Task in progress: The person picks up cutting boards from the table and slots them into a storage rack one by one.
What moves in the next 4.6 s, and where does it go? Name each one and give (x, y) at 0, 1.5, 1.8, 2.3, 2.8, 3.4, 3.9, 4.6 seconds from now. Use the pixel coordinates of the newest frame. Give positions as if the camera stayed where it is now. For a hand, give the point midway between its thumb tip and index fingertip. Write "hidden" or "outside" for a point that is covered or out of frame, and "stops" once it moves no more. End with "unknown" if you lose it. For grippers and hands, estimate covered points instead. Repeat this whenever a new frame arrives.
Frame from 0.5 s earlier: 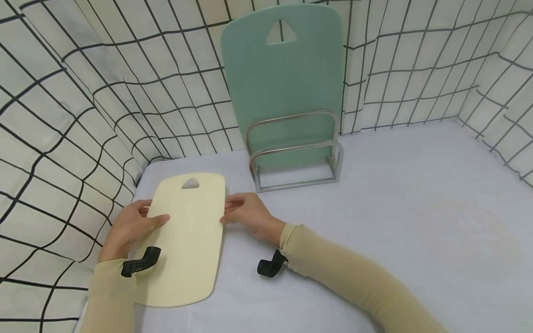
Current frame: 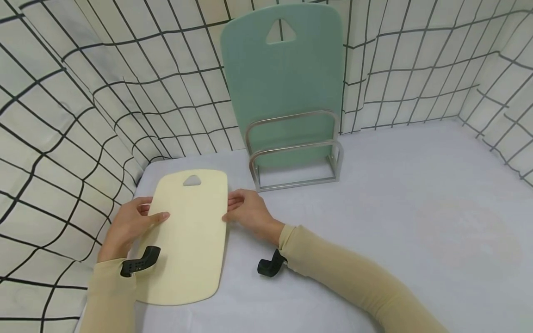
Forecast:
small cream cutting board: (185, 235) (186, 231) (184, 229) (182, 223) (179, 218) (176, 210) (174, 202) (171, 193)
left hand: (153, 207) (147, 202) (143, 200) (137, 196) (128, 193) (124, 190) (120, 186) (111, 184)
right hand: (215, 210) (216, 203) (214, 200) (211, 194) (208, 188) (207, 182) (207, 174) (206, 167)

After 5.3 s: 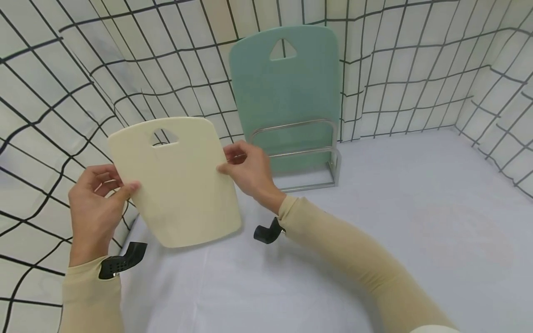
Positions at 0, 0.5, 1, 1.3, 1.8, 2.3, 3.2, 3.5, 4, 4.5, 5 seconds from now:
small cream cutting board: (179, 184) (178, 179) (176, 174) (175, 170) (173, 163) (171, 158) (171, 148) (171, 145) (174, 138) (178, 132) (182, 128)
left hand: (123, 178) (122, 173) (120, 169) (119, 165) (117, 159) (115, 154) (117, 147) (117, 144) (120, 138) (124, 134) (131, 129)
right hand: (212, 161) (212, 156) (212, 152) (212, 148) (211, 142) (210, 138) (212, 129) (213, 127) (215, 121) (219, 116) (224, 112)

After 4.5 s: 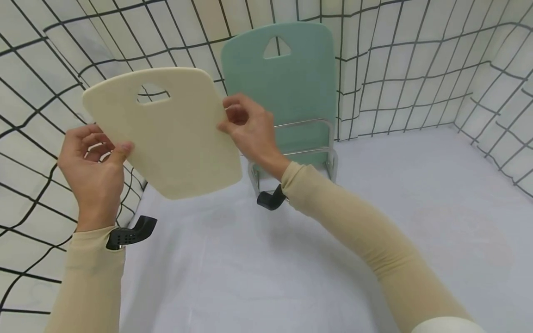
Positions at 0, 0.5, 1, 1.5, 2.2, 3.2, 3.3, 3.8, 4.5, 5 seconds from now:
small cream cutting board: (168, 134) (173, 130) (175, 127) (181, 125) (192, 124) (208, 121) (209, 121) (216, 119) (223, 118) (232, 117)
left hand: (113, 136) (119, 132) (122, 128) (130, 126) (140, 123) (159, 120) (160, 119) (167, 118) (174, 117) (183, 116)
right hand: (211, 117) (216, 113) (219, 112) (224, 111) (233, 110) (247, 107) (248, 106) (255, 105) (262, 105) (270, 104)

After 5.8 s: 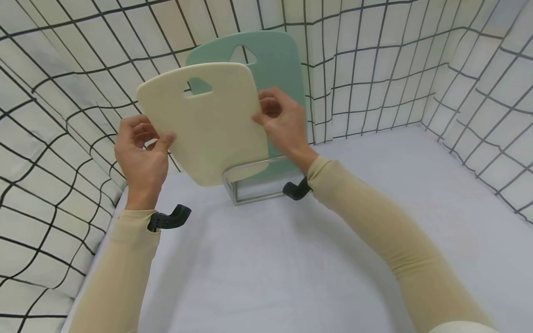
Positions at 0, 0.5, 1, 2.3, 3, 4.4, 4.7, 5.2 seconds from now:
small cream cutting board: (207, 125) (211, 124) (214, 124) (221, 124) (227, 125) (240, 126) (241, 127) (244, 128)
left hand: (156, 125) (161, 124) (165, 123) (173, 124) (179, 126) (191, 127) stops
right hand: (245, 110) (248, 110) (252, 109) (258, 109) (263, 110) (275, 112) stops

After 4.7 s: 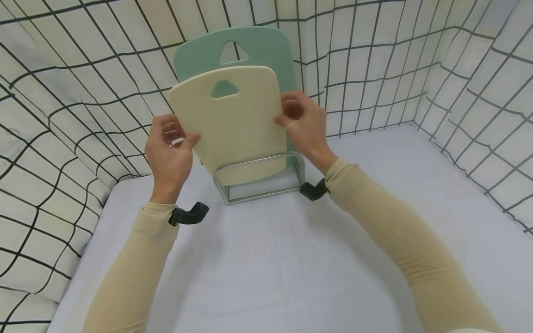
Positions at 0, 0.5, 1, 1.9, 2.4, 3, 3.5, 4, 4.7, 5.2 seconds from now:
small cream cutting board: (232, 126) (235, 127) (237, 129) (241, 134) (244, 137) (245, 138) (245, 140) stops
left hand: (181, 126) (184, 126) (186, 128) (190, 131) (194, 133) (194, 134) stops
right hand: (267, 111) (270, 111) (271, 112) (274, 117) (276, 119) (276, 121) stops

